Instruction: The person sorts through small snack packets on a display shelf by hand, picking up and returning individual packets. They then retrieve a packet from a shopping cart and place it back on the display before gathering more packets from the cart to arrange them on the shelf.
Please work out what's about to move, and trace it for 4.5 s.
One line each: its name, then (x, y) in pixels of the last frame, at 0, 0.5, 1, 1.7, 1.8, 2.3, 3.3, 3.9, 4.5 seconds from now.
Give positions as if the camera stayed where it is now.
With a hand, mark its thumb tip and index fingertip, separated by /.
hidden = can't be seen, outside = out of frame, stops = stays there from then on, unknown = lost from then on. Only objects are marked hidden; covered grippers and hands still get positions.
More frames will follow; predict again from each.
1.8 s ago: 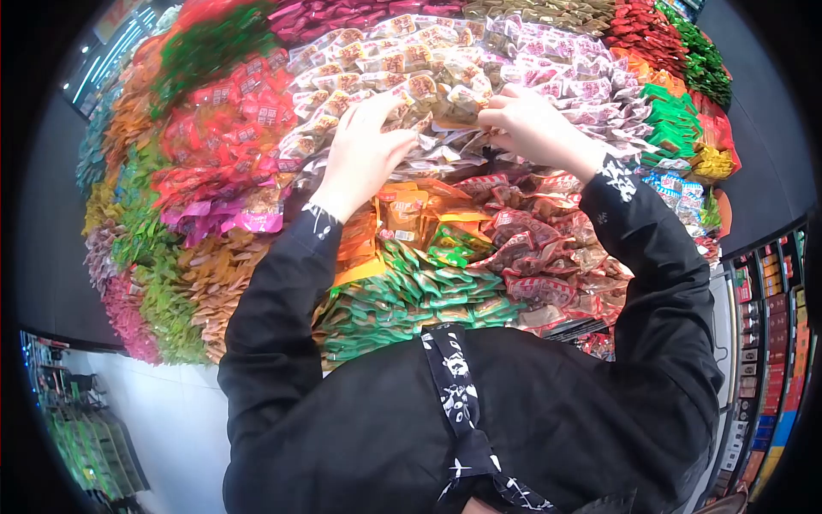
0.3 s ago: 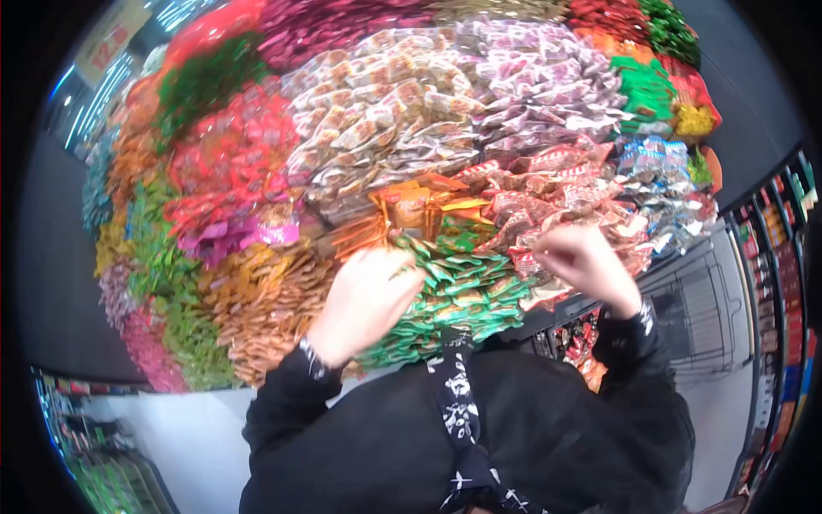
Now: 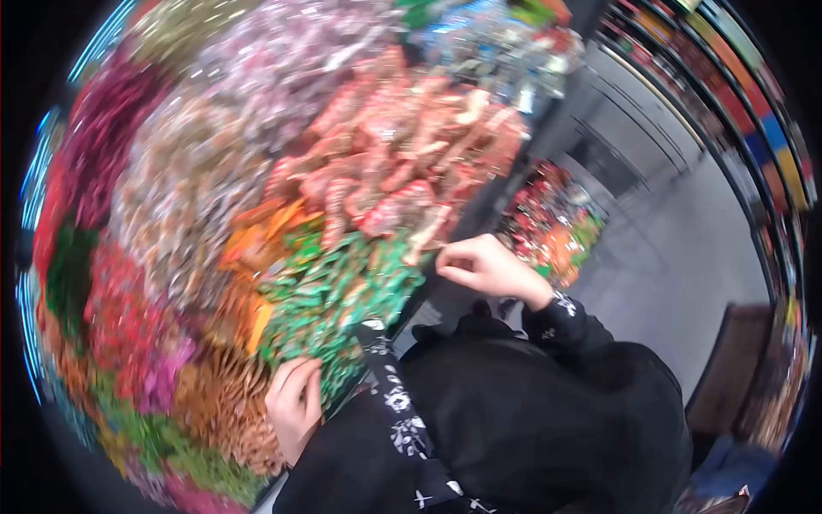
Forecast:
white-edged clear snack packet: hidden (503, 247) (503, 247) (501, 243) (503, 242) (531, 263) (560, 240) (286, 365) (279, 387)
left hand: (315, 374)/(315, 365) (526, 272)/(529, 269) (521, 260)/(518, 261) (503, 252)/(494, 233) (501, 254)/(494, 236) (519, 265)/(515, 265) (539, 236)/(539, 225) (325, 367)/(282, 327) (316, 371)/(287, 342)
right hand: (444, 273)/(442, 267) (565, 285)/(566, 284) (596, 277)/(593, 278) (563, 260)/(560, 263) (557, 265)/(553, 267) (545, 261)/(547, 256) (563, 235)/(543, 232) (318, 337)/(333, 344) (284, 369)/(286, 342)

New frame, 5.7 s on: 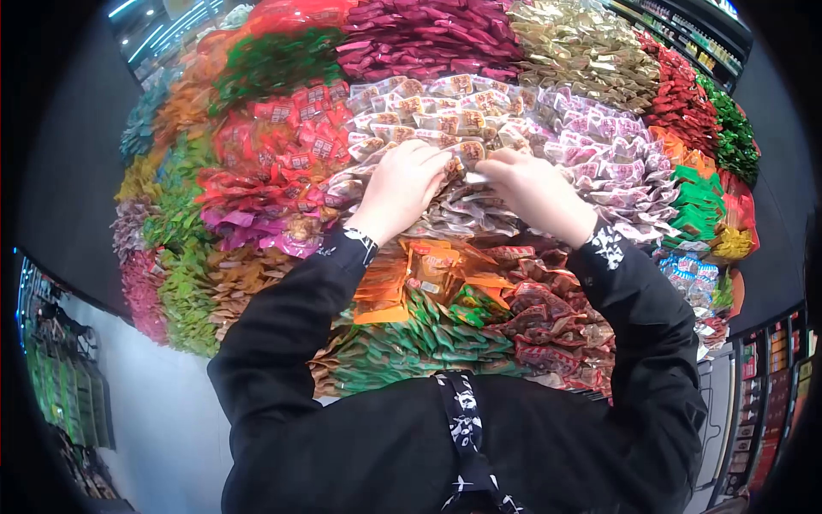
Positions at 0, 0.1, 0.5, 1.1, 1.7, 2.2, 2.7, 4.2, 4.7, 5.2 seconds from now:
white-edged clear snack packet: (465, 162) (464, 159) (468, 162) (455, 182) (426, 189) (426, 189) (426, 189) hidden hidden hidden
left hand: (444, 176)/(448, 158) (444, 174)/(450, 161) (452, 172)/(457, 163) (457, 205)/(458, 166) (426, 212)/(413, 149) (427, 211)/(418, 162) (428, 206)/(421, 171) (441, 151)/(410, 102) (446, 162)/(424, 117) (430, 116)/(391, 75)
right hand: (499, 186)/(489, 175) (497, 193)/(491, 187) (480, 187)/(479, 184) (473, 189)/(473, 182) (465, 158)/(473, 114) (433, 148)/(436, 142) (474, 130)/(473, 121) (444, 163)/(459, 106) (451, 163)/(460, 123) (450, 155)/(467, 89)

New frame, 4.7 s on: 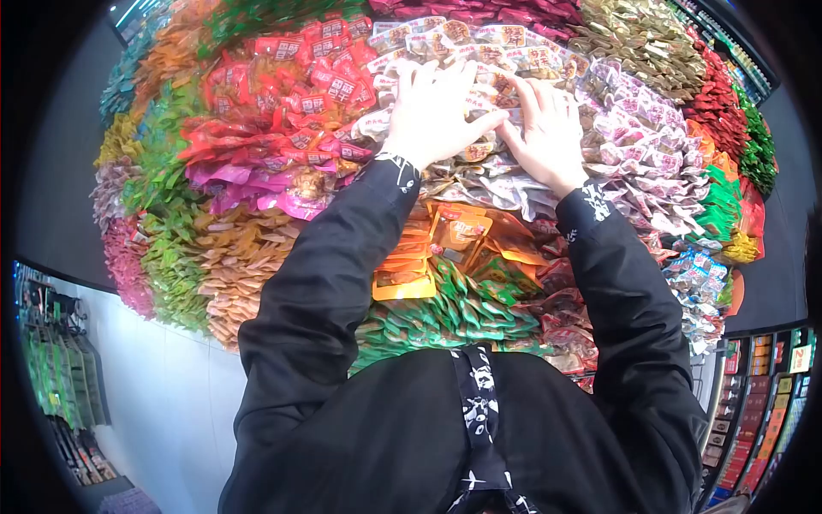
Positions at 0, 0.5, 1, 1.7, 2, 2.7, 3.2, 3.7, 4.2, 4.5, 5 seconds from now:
wire shopping cart: (699, 383) (699, 383) (699, 383) (699, 383) (699, 383) (699, 383) (699, 383) (699, 383) (699, 383) (699, 383) (612, 461)
left hand: (493, 119)/(471, 65) (482, 64)/(437, 12) (473, 82)/(446, 41) (461, 52)/(446, 26) (431, 33)/(436, 19) (472, 43)/(479, 40) (437, 257)/(458, 239) (406, 396)/(416, 384) (451, 441)/(465, 435) (501, 474)/(510, 474) (514, 477)/(532, 472)
right hand: (499, 121)/(515, 79) (499, 112)/(529, 43) (494, 111)/(516, 51) (515, 91)/(539, 39) (522, 47)/(509, 29) (499, 47)/(496, 42) (614, 260)/(610, 250) (510, 391)/(495, 381) (525, 453)/(514, 439) (548, 498)/(547, 488) outside/(534, 513)

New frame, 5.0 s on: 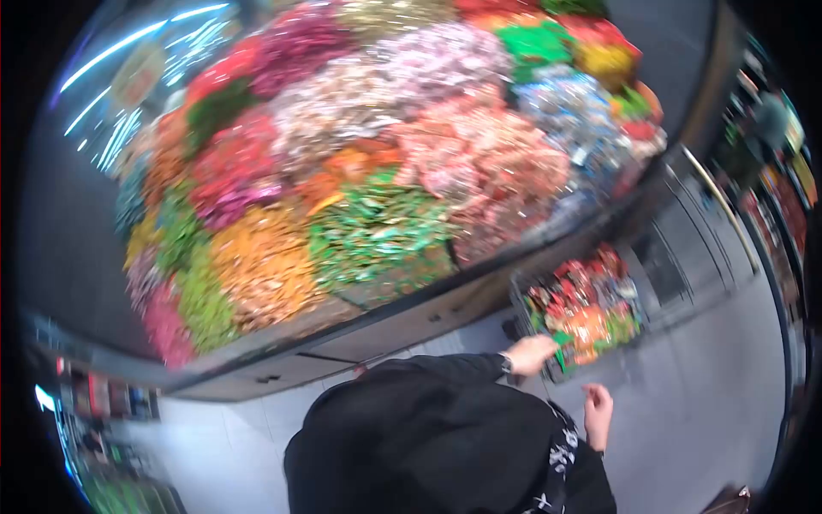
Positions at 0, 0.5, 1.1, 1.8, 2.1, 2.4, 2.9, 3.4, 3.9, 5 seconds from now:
wire shopping cart: (623, 283) (594, 273) (595, 238) (633, 279) (627, 308) (613, 336) (548, 348) (509, 350) (491, 361) (481, 332)
left hand: (539, 361)/(556, 347) (525, 352)/(538, 341) (517, 326)/(525, 318) (516, 335)/(524, 328) (510, 356)/(517, 348) (499, 369)/(506, 362) (468, 359)/(480, 353) (443, 361)/(453, 358) (425, 364)/(435, 361) (422, 366)/(423, 363)
right hand: (590, 399)/(585, 389) (556, 374)/(556, 356) (541, 366)/(543, 365) (548, 388)/(546, 391) (545, 407)/(543, 408) (527, 420)/(531, 421) (509, 424)/(508, 426) (485, 425)/(485, 427) (457, 430)/(473, 428) (443, 425)/(460, 415)

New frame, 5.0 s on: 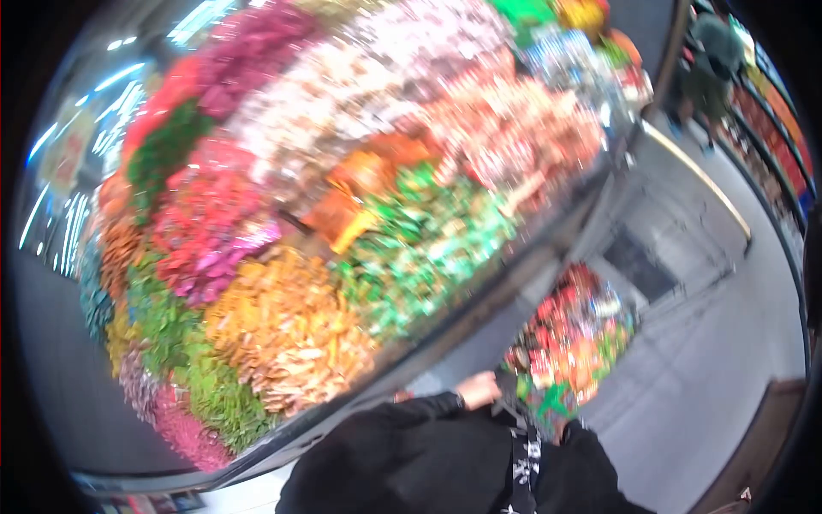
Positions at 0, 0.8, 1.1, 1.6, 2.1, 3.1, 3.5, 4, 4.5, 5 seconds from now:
wire shopping cart: (604, 308) (612, 296) (620, 293) (659, 272) (671, 258) (656, 213) (655, 209) (648, 214) stops
bunch of black and red snack packets: (532, 338) (532, 338) (532, 338) (532, 338) (532, 338) (532, 338) (532, 338) (557, 311) (554, 321) (572, 332)
left hand: (491, 401)/(492, 398) (504, 374)/(502, 374) (518, 363)/(516, 362) (553, 334)/(553, 333) (592, 305)/(592, 301) (605, 249)/(605, 247) (605, 245)/(605, 247) (618, 236)/(612, 237) (608, 249)/(605, 249) (618, 254)/(615, 254)
right hand: (530, 453)/(541, 435) (559, 430)/(572, 421) (568, 423)/(580, 414) (593, 403)/(600, 396) (635, 365)/(639, 365) (649, 297)/(651, 301) (646, 289)/(650, 292) (622, 234)/(619, 227) (613, 233)/(610, 229) (626, 248)/(627, 252)

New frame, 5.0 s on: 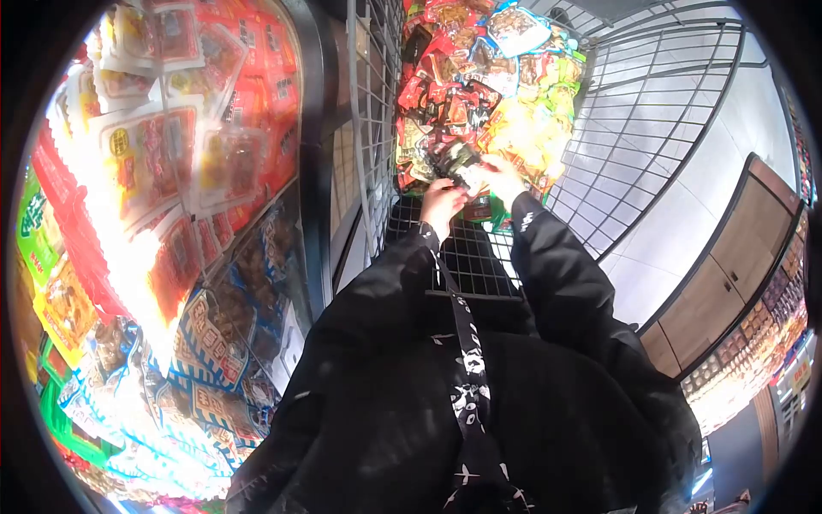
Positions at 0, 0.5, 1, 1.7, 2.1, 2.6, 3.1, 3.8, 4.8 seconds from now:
bunch of black and red snack packets: (452, 164) (459, 177) (435, 179) (433, 180) (427, 184) (425, 181) (423, 177) (464, 202) outside
bunch of red snack packets: (452, 103) (452, 103) (452, 103) (463, 135) (444, 116) (430, 99) (417, 115) (516, 119) (432, 40)
left hand: (456, 191)/(451, 181) (431, 166)/(433, 169) (448, 178)/(438, 172) (435, 178)/(423, 171) (434, 183)/(423, 176) (433, 182)/(420, 174) (432, 179)/(418, 170) (445, 206)/(466, 201) outside
right hand: (473, 165)/(478, 159) (471, 179)/(472, 165) (458, 173)/(464, 165) (474, 140)/(486, 135) (458, 129)/(470, 116) (431, 109)/(450, 84) (425, 126)/(430, 111) (563, 175)/(571, 167) unknown

